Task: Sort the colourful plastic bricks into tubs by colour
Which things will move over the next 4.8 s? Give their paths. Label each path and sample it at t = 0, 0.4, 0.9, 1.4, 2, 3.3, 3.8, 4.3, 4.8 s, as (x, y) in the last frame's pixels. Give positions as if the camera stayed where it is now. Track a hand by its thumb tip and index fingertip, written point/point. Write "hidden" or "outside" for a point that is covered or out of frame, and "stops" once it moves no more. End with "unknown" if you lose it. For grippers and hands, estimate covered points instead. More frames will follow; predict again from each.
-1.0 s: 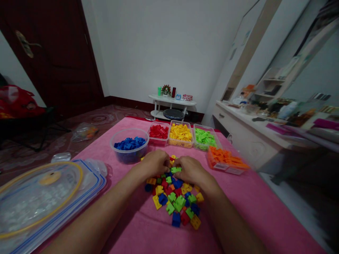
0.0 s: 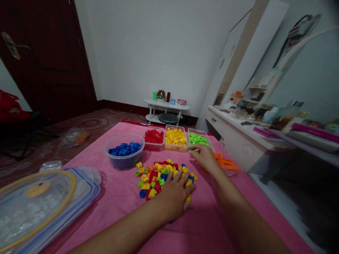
pile of mixed colourful bricks: (163, 181) (167, 189) stops
handful of yellow bricks: hidden hidden (188, 158) (185, 163) (181, 135) hidden hidden hidden hidden
left hand: (195, 206)/(198, 187) (172, 167)/(174, 160) (168, 165)/(171, 163) (173, 168)/(171, 166) (171, 167)/(170, 166) (172, 173)/(176, 171) (173, 164)/(175, 161) (173, 155)/(179, 161) unknown
right hand: (190, 150)/(188, 149) (183, 155)/(181, 153) (186, 162)/(182, 159) (183, 166)/(181, 165) (181, 134)/(182, 129) (188, 167)/(184, 165) (195, 180)/(192, 175) (176, 158)/(174, 152) (199, 145)/(196, 146)

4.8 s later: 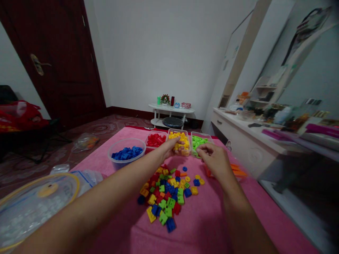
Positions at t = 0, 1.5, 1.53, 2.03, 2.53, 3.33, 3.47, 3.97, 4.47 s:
small round blue brick: (185, 169) (184, 157) (182, 157) hidden hidden hidden hidden hidden hidden
small yellow bricks: hidden hidden hidden hidden hidden (185, 168) (186, 168) (183, 173) (177, 164)
right hand: (198, 150)/(196, 151) (186, 158)/(182, 156) (184, 158)/(180, 156) (180, 161)/(177, 160) (174, 173)/(170, 167) (187, 170)/(182, 165) (187, 171)/(181, 167) (186, 174)/(181, 173) (172, 168)/(168, 161)

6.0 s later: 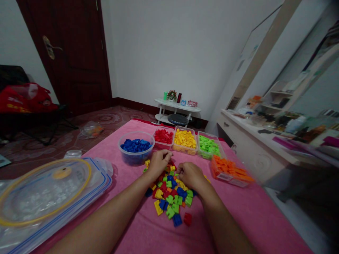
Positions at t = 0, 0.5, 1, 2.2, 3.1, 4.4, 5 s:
left hand: (171, 154)/(173, 157) (169, 167)/(171, 166) (168, 167)/(170, 166) (186, 163)/(181, 158) (158, 183)/(160, 179) (167, 166)/(167, 165) (184, 155)/(180, 160)
right hand: (180, 175)/(178, 173) (196, 176)/(191, 170) (180, 175)/(177, 173) (186, 163)/(183, 153) (203, 162)/(200, 159) (176, 175)/(175, 177) (180, 164)/(175, 160)

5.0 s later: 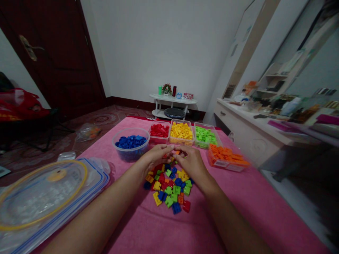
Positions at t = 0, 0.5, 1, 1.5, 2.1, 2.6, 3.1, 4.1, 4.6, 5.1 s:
pile of mixed colourful bricks: (169, 184) (169, 184) (170, 175) (171, 184) stops
small orange bricks: (177, 152) (184, 151) hidden hidden hidden hidden hidden hidden hidden hidden
handful of red bricks: hidden hidden hidden (187, 163) (188, 157) (190, 152) (191, 147) (171, 156) (169, 153) hidden
left hand: (179, 146)/(176, 152) (180, 143)/(184, 148) (198, 239)/(209, 197) (159, 164)/(159, 163) (157, 161)/(160, 160) (157, 173)/(158, 168) (173, 150)/(174, 150) (169, 142)/(180, 147) (167, 144)/(172, 144) (172, 124)/(170, 119)
right hand: (176, 155)/(171, 152) (184, 152)/(179, 150) (218, 144)/(218, 141) (188, 168)/(186, 164) (188, 160)/(186, 157) (174, 163)/(167, 157) (188, 149)/(183, 142) (174, 157)/(174, 154) (186, 151)/(185, 149) (180, 158)/(179, 155)

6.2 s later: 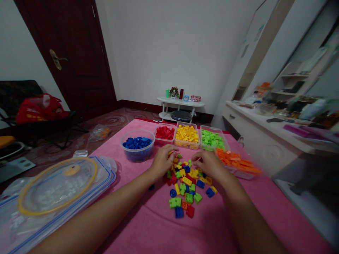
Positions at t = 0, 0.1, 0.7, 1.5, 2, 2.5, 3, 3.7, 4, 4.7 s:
left hand: (176, 155)/(181, 152) (170, 154)/(174, 148) (169, 158)/(170, 156) (178, 161)/(179, 162) (167, 153)/(172, 151) stops
right hand: (196, 163)/(191, 164) (200, 164)/(195, 163) (192, 178)/(187, 171) (179, 161)/(177, 155) (182, 150)/(181, 152) (176, 158)/(173, 159) (173, 166)/(169, 165) (179, 155)/(177, 156) (176, 163)/(177, 161) (173, 163)/(173, 160)

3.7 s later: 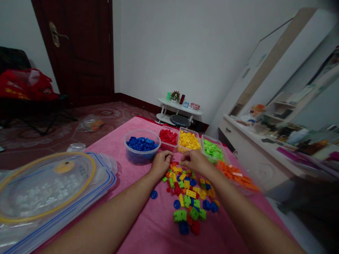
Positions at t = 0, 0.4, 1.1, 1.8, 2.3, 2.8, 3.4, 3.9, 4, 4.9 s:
pile of mixed colourful bricks: (188, 192) (188, 192) (188, 192) (188, 192) (181, 182) (184, 180) stops
right hand: (184, 163)/(182, 163) (180, 170)/(181, 168) (177, 171)/(178, 167) (194, 160)/(190, 153) (174, 190)/(173, 170) (203, 168)/(197, 163) (195, 177)/(192, 167) (196, 175)/(195, 167) (198, 173)/(197, 168) (192, 164)/(192, 166)

